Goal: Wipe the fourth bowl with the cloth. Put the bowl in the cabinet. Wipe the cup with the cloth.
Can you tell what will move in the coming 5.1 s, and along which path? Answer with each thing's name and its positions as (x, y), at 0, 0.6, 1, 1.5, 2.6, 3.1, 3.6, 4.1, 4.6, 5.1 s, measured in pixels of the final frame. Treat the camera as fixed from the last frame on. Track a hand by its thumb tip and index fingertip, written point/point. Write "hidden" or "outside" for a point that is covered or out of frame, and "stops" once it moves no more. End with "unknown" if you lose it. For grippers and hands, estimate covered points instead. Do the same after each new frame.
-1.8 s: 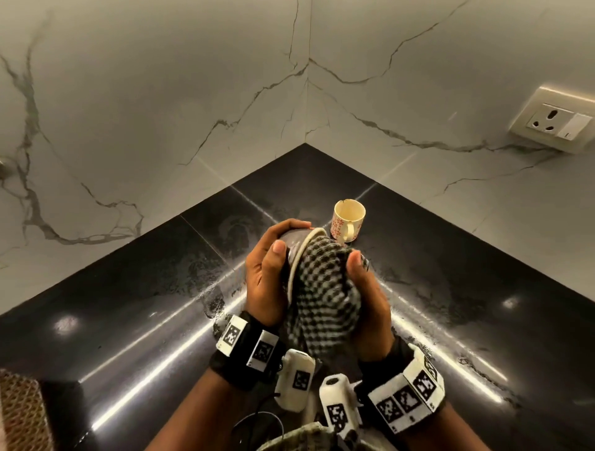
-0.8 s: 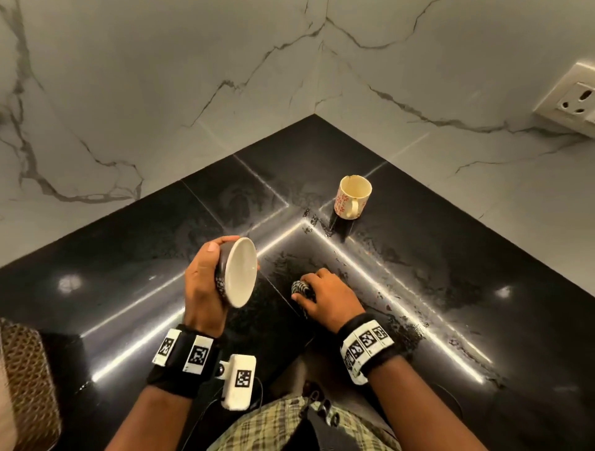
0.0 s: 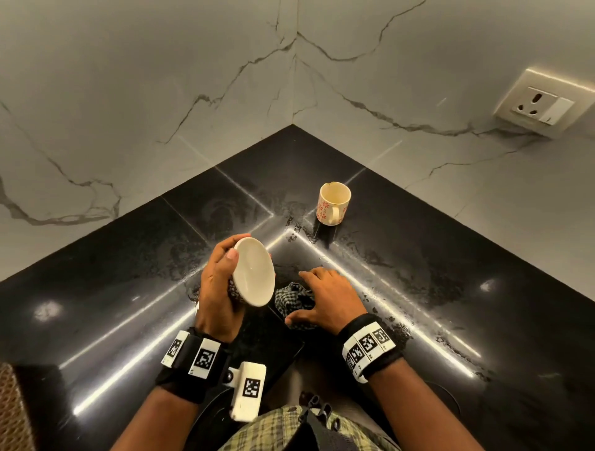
small dark patterned bowl with white interior: (251, 272) (348, 118) outside outside outside outside outside hidden hidden hidden
black-and-white checkered cloth: (294, 302) hidden hidden hidden hidden hidden (310, 307) (316, 306) (329, 306) (354, 248)
cream mug with red flowers: (333, 204) (333, 204) (333, 204) (333, 204) (333, 204) (333, 204) (333, 204) (333, 204) (336, 204) (318, 277)
left hand: (234, 249)/(249, 238) (310, 103)/(335, 92) outside outside outside outside (295, 180)/(307, 155) (327, 236)/(322, 226) (346, 218)/(333, 225) (319, 246)/(319, 250)
right hand: (285, 320)/(299, 271) (369, 140)/(397, 83) outside outside outside outside (303, 185)/(301, 166) (315, 315)/(323, 298) (327, 311)/(337, 299) (344, 264)/(355, 234)

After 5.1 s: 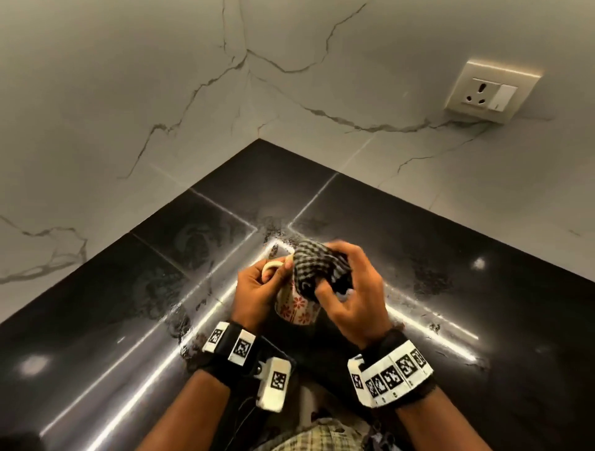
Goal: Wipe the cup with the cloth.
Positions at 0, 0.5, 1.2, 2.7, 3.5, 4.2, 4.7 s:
black-and-white checkered cloth: (321, 267) (274, 272) (273, 254) (328, 279) (344, 302) (353, 273) (354, 276)
cream mug with red flowers: (295, 298) (265, 260) (266, 236) (306, 266) (314, 266) (309, 275) (310, 268)
left hand: (293, 264)/(294, 268) (245, 250)/(263, 259) (256, 225)/(256, 238) (297, 253)/(300, 232) (289, 216)/(280, 216) (315, 244)/(326, 237) (309, 239)/(310, 228)
right hand: (319, 280)/(325, 248) (283, 312)/(270, 290) (270, 298)/(269, 260) (352, 238)/(341, 219) (359, 241)/(318, 240) (361, 237)/(349, 208) (361, 235)/(332, 220)

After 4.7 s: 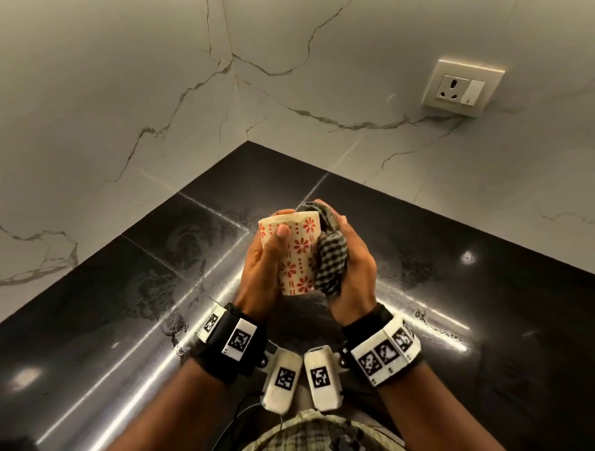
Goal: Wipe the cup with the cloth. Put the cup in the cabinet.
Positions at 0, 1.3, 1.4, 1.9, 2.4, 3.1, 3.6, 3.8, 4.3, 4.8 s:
black-and-white checkered cloth: (330, 253) (344, 274) (342, 270) (295, 301) (300, 312) (300, 312) hidden hidden hidden hidden
cream mug with red flowers: (293, 253) (297, 227) (290, 231) (243, 270) (230, 276) (296, 128) outside outside outside outside
left hand: (291, 225)/(294, 218) (330, 251)/(280, 195) (322, 257)/(268, 203) (272, 291)/(217, 248) (259, 293)/(203, 255) (249, 94)/(286, 103) outside outside outside outside
right hand: (340, 221)/(314, 209) (343, 234)/(319, 238) (353, 232)/(328, 239) (297, 295)/(295, 282) (280, 283)/(291, 253) (284, 178)/(299, 113) unknown

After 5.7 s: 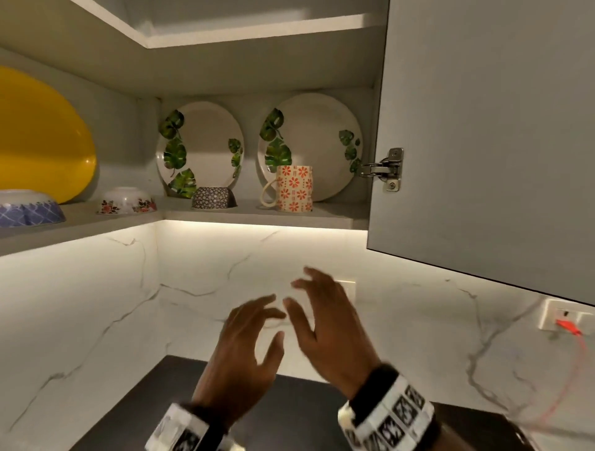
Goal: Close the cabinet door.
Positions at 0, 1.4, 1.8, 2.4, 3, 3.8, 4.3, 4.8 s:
brown cabinet door with grey inner face: (488, 139) outside outside (321, 123) (241, 107) (280, 121) (291, 127) (298, 137)
left hand: (285, 337)/(288, 317) (537, 298)/(575, 212) (545, 313)/(544, 217) (379, 293)/(350, 264) (249, 249)/(225, 228) (235, 221)/(246, 221) (246, 219)/(257, 222) (233, 309)/(246, 336)
right hand: (289, 302)/(291, 285) outside outside (397, 435)/(386, 352) (304, 244)/(295, 235) (287, 234)/(291, 224) (291, 232)/(298, 223) (283, 247)/(282, 242)

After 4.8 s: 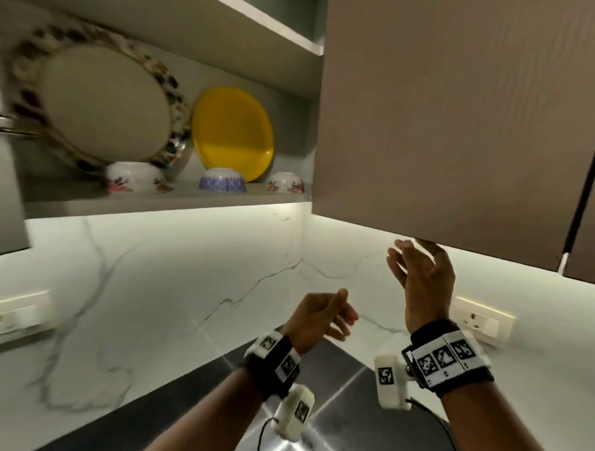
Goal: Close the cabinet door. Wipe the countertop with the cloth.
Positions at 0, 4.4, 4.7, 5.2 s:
brown cabinet door with grey inner face: (10, 195) (192, 148) (202, 186) hidden
left hand: (345, 289)/(353, 319) (205, 268)/(226, 206) (214, 315)/(231, 258) outside
right hand: (408, 244)/(410, 240) (254, 223)/(252, 228) (250, 281)/(242, 283) outside

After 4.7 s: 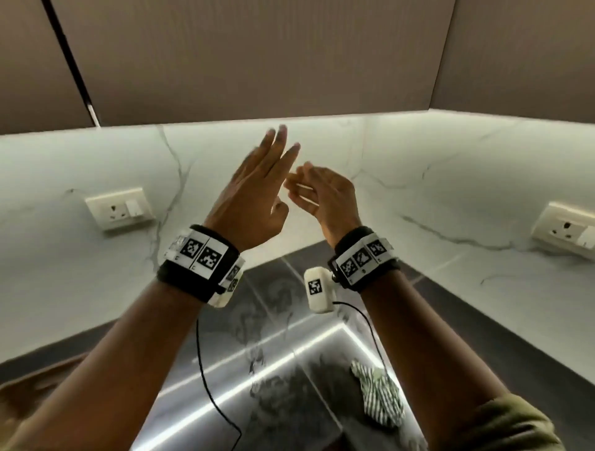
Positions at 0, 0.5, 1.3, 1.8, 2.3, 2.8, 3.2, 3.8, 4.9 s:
black-and-white checkered cloth: (379, 394) (379, 394) (411, 420) (439, 438) outside (444, 422) outside outside outside
left hand: (278, 201)/(292, 145) outside/(288, 424) (316, 450)/outside outside/(418, 408) outside/(443, 443) (438, 445)/(463, 422) outside/(420, 413) (429, 439)/outside outside/(464, 447)
right hand: (310, 174)/(302, 177) (361, 401)/(357, 385) (389, 442)/(410, 427) outside/(454, 435) outside/(506, 426) (445, 426)/(436, 420) (452, 441)/(432, 429) outside/(469, 447) outside

